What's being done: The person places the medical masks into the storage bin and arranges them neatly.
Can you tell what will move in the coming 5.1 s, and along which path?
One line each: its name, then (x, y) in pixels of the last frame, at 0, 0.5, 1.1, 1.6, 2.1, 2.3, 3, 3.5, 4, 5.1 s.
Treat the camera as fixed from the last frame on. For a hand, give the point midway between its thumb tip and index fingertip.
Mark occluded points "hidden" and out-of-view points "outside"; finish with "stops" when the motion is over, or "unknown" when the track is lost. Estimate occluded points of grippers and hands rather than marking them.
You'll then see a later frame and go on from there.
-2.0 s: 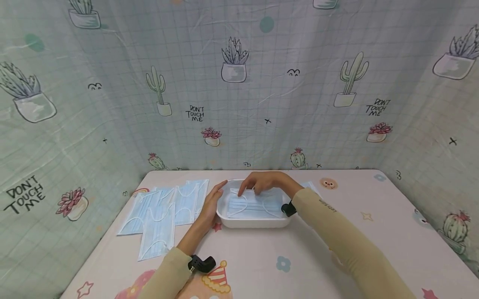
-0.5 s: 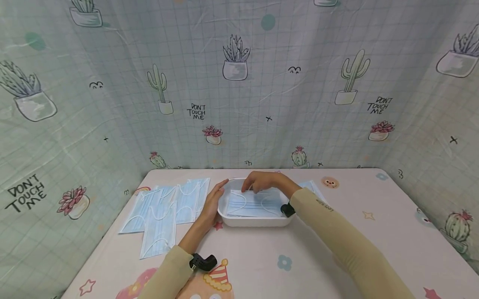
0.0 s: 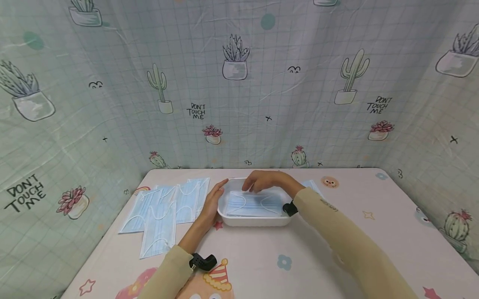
light blue medical mask: (313, 187) (313, 187) (313, 187) (313, 187) (313, 187) (313, 187) (313, 187) (316, 203) stops
right hand: (247, 193) (259, 183) (295, 176) (315, 183) (319, 191) (319, 193) (320, 196) (317, 194) stops

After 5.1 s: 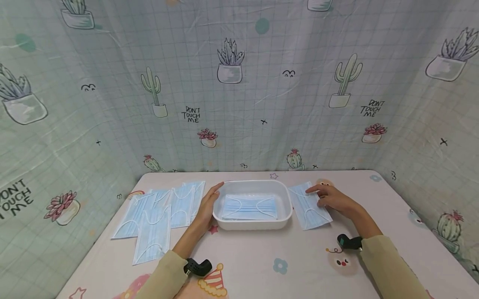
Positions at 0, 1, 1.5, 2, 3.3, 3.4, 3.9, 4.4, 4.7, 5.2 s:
light blue medical mask: (310, 205) (311, 207) (311, 206) (311, 202) (313, 192) (314, 191) (314, 188) (314, 185) stops
right hand: (311, 200) (307, 204) (308, 201) (309, 198) (311, 187) (312, 186) (313, 184) (313, 181) stops

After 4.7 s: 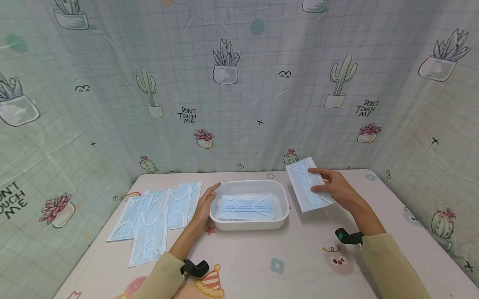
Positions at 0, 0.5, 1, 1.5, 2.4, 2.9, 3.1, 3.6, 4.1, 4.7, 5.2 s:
light blue medical mask: (309, 184) (308, 184) (306, 182) (302, 181) (286, 176) (277, 172) (273, 173) (266, 178) (258, 184) (251, 192) (249, 201)
right hand: (309, 180) (307, 179) (306, 177) (303, 176) (287, 170) (277, 168) (273, 168) (264, 173) (257, 181) (249, 189) (244, 197)

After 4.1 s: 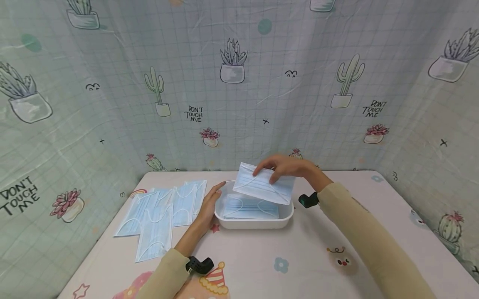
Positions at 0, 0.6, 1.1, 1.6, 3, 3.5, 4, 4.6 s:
light blue medical mask: (263, 184) (256, 191) (253, 200) (253, 202) (251, 203) stops
right hand: (262, 180) (254, 188) (249, 196) (248, 198) (251, 195) (250, 195) (252, 193) (266, 179)

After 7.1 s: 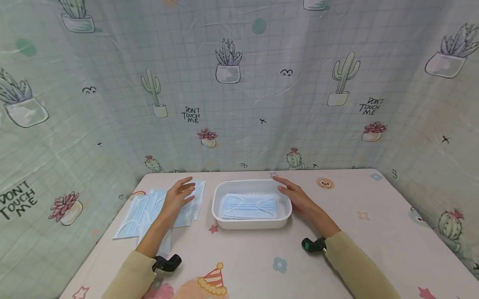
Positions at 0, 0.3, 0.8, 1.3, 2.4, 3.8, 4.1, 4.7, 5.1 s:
light blue medical mask: (132, 217) (132, 217) (132, 217) (133, 216) (135, 212) (159, 178) (172, 179) (201, 178) (219, 183)
left hand: (189, 182) (158, 183) (132, 198) (124, 210) (127, 206) (149, 174) (164, 173) (194, 170) (216, 174)

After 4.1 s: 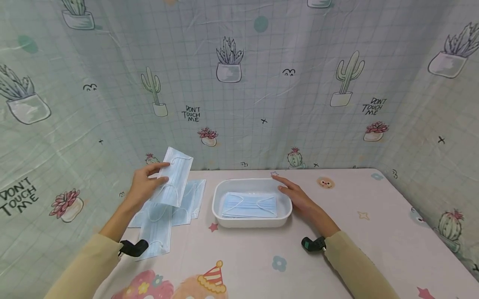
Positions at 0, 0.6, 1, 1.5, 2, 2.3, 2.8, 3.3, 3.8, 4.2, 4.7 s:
light blue medical mask: (171, 177) (200, 176) (219, 181) (240, 190) (249, 199) (252, 203) stops
left hand: (165, 171) (195, 169) (216, 173) (238, 181) (250, 191) (255, 196) (251, 195) (249, 194) (249, 190) (233, 181) (174, 177)

